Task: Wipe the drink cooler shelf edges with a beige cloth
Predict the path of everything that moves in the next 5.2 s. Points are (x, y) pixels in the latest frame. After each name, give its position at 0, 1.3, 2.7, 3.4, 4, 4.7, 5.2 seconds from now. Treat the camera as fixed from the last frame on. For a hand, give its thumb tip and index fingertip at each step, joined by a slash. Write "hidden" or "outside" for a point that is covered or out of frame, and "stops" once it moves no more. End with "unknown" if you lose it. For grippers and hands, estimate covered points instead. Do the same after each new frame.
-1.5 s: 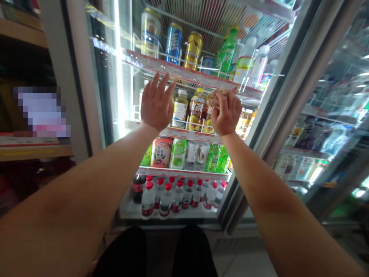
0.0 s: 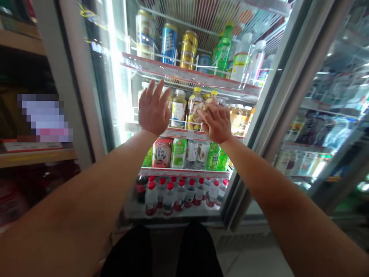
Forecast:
beige cloth: (206, 109) (211, 89) (214, 93) (216, 95) (222, 93) (222, 93) (193, 117)
left hand: (169, 107)/(170, 89) (167, 107)/(174, 88) (174, 93)/(173, 68) (173, 92)/(171, 70) (171, 93)/(171, 70) (169, 93)/(172, 70) (167, 91)/(173, 70)
right hand: (205, 120)/(200, 108) (209, 103)/(206, 86) (210, 104)/(210, 87) (212, 106)/(212, 90) (215, 106)/(217, 89) (214, 108)/(212, 91) (197, 125)/(189, 112)

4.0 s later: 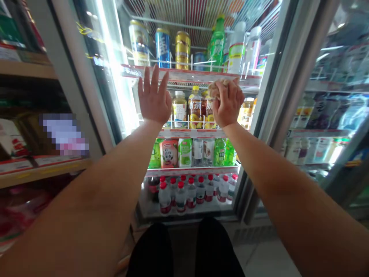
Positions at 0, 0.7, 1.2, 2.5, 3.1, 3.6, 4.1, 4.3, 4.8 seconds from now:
beige cloth: (220, 88) (220, 88) (193, 116) (191, 101) (174, 84) (183, 106) (192, 119) (189, 131) (217, 128)
left hand: (170, 95)/(167, 73) (168, 96)/(168, 73) (166, 94)/(168, 73) (164, 115)/(160, 96) stops
right hand: (214, 102)/(214, 85) (214, 104)/(210, 88) (199, 123)/(189, 111) (190, 116)/(183, 102) (177, 95)/(168, 79) (187, 112)/(177, 101) (192, 131)/(183, 120) (194, 137)/(183, 129) (215, 137)/(207, 127)

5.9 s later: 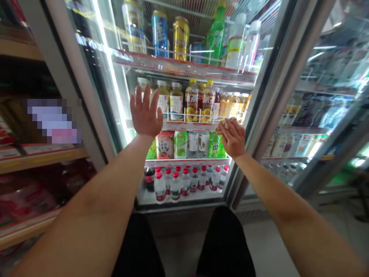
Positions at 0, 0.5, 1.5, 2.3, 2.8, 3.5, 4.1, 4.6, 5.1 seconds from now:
beige cloth: (225, 127) (227, 129) (280, 65) hidden hidden outside hidden outside outside
left hand: (160, 109)/(157, 92) (161, 109)/(156, 92) (159, 110)/(158, 90) (160, 41)/outside outside outside unknown
right hand: (223, 134)/(219, 124) (227, 135)/(223, 126) (276, 70)/(291, 55) unknown

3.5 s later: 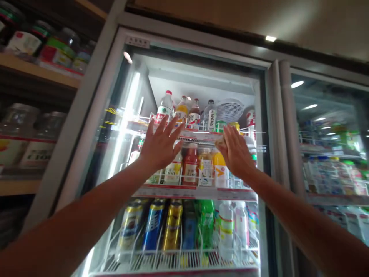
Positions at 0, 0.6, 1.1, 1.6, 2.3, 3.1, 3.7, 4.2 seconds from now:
beige cloth: (223, 141) (218, 109) (217, 119) (212, 137) (211, 146) (214, 149) (226, 148) (223, 126)
left hand: (183, 140)/(184, 125) (174, 118)/(175, 102) (173, 118)/(174, 102) (168, 146)/(172, 127) (171, 145)/(169, 127) (172, 147)/(170, 127) (172, 146)/(170, 127) (169, 147)/(171, 128)
right hand: (220, 144)/(223, 126) (218, 109)/(216, 104) (217, 125)/(217, 112) (211, 142)/(208, 130) (213, 155)/(209, 140) (218, 158)/(213, 142) (226, 157)/(222, 140) (221, 134)/(221, 121)

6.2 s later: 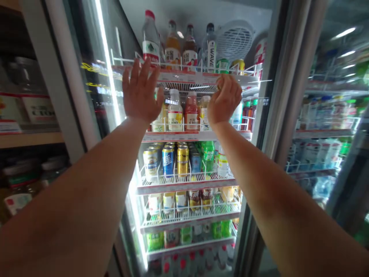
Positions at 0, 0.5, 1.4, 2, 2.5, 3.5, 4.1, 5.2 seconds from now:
beige cloth: (223, 84) (198, 94) (232, 97) (243, 93) (250, 95) (228, 103) (240, 61) (223, 72)
right hand: (219, 94)/(217, 76) (206, 103)/(192, 89) (233, 104)/(230, 88) (241, 100)/(243, 86) (245, 102)/(247, 89) (227, 110)/(223, 95) (235, 74)/(234, 57) (220, 83)/(215, 72)

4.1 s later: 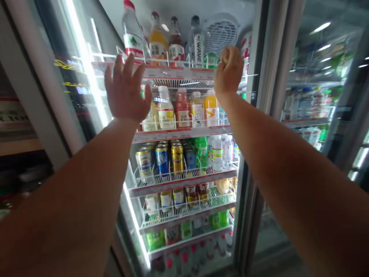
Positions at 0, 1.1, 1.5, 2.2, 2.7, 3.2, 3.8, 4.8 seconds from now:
beige cloth: (227, 56) (211, 67) (221, 65) (212, 70) (212, 70) (209, 74) (160, 82) (128, 73)
left hand: (151, 92)/(146, 66) (149, 90)/(146, 64) (149, 89)/(147, 64) (147, 92)/(145, 65) (147, 92)/(144, 66) (147, 92)/(144, 65) (153, 95)/(154, 69) (155, 80)/(160, 59)
right hand: (223, 69)/(220, 52) (209, 80)/(203, 68) (214, 77)/(213, 63) (210, 83)/(204, 69) (209, 83)/(204, 71) (208, 83)/(202, 70) (166, 57)/(171, 37) (206, 85)/(199, 67)

